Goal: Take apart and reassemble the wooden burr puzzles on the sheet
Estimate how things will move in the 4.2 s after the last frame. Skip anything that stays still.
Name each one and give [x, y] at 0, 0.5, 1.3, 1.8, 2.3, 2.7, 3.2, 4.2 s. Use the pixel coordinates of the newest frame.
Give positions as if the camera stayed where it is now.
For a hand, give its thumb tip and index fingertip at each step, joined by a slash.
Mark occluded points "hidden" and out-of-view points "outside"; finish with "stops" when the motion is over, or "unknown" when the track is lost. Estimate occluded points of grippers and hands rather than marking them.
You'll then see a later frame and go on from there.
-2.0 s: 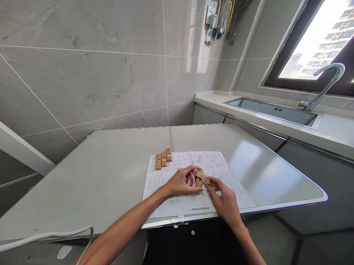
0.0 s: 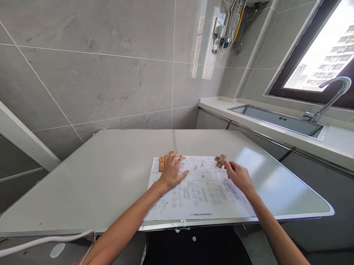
flat slotted wooden puzzle piece: [166, 158] [168, 161] [170, 165] [169, 161] [167, 148] [165, 148] [167, 155] [171, 156]
flat notched wooden puzzle piece: [171, 154] [172, 158] [175, 162] [178, 164] [186, 156] [185, 155] [185, 156] [184, 161]
left hand: [188, 171]/[187, 159] [179, 169]/[173, 152] [180, 174]/[177, 153] [171, 172]/[169, 153] [162, 146]/[166, 146] [157, 143]/[168, 145] [163, 146]/[166, 151] [172, 157]/[166, 165]
right hand: [224, 161]/[226, 172] [224, 158]/[227, 169] [185, 165]/[185, 166] [175, 170]/[177, 167] [188, 152]/[185, 160] [187, 157]/[187, 158] [185, 159]/[187, 150] [184, 160]/[182, 152]

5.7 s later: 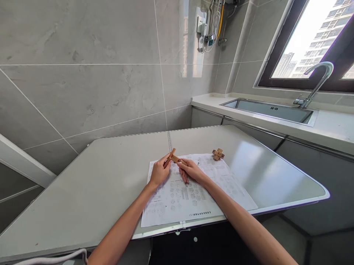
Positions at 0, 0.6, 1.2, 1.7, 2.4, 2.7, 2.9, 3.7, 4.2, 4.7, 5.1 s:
flat slotted wooden puzzle piece: [169, 157] [170, 157] [172, 157] [173, 157] [174, 155] [175, 155] [174, 155] [173, 162] stops
right hand: [177, 163]/[177, 166] [177, 163]/[182, 168] [176, 163]/[181, 167] [176, 163]/[182, 167] [178, 161]/[178, 164] [178, 161]/[180, 165] [177, 161]/[182, 166] [177, 160]/[183, 165] [178, 159]/[184, 166] [178, 159]/[182, 166] [177, 164]/[177, 156]

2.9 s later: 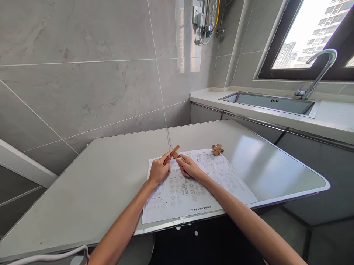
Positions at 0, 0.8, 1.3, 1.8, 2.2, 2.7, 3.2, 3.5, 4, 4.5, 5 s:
flat notched wooden puzzle piece: hidden [178, 152] [178, 154] [177, 153] [173, 157] [173, 158] [175, 156] [183, 148] [192, 150] [185, 153] [183, 155]
flat slotted wooden puzzle piece: [173, 152] [171, 159] [171, 161] [171, 161] [169, 161] [169, 159] [169, 158] [169, 157] [173, 150] [176, 155] [177, 158]
left hand: [171, 158]/[173, 151] [173, 160]/[176, 152] [173, 161]/[176, 152] [173, 160]/[176, 153] [171, 160]/[175, 153] [172, 165]/[177, 154] [173, 161]/[174, 154] [173, 159]/[173, 154] [170, 154]/[171, 152] [173, 157]/[175, 157] [175, 158]/[177, 158]
right hand: [175, 158]/[180, 163] [175, 157]/[182, 162] [176, 156]/[182, 163] [176, 156]/[181, 162] [175, 161]/[175, 153] [175, 161]/[175, 161] [177, 157]/[177, 157] [190, 145]/[189, 146] [194, 144]/[192, 149] [188, 147]/[188, 148] [187, 148]/[185, 149]

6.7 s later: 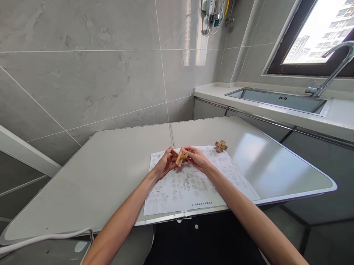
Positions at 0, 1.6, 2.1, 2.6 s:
flat notched wooden puzzle piece: [180, 158] [183, 144] [194, 142] [204, 143]
flat slotted wooden puzzle piece: [177, 158] [183, 145] [197, 142] [206, 144]
flat notched wooden puzzle piece: [179, 156] [181, 144] [196, 143] [205, 145]
left hand: [173, 146]/[181, 158] [170, 147]/[177, 150] [171, 149]/[178, 153] [173, 149]/[179, 153]
right hand: [182, 150]/[182, 152] [189, 144]/[191, 146] [196, 145]/[198, 144] [198, 148]/[201, 144]

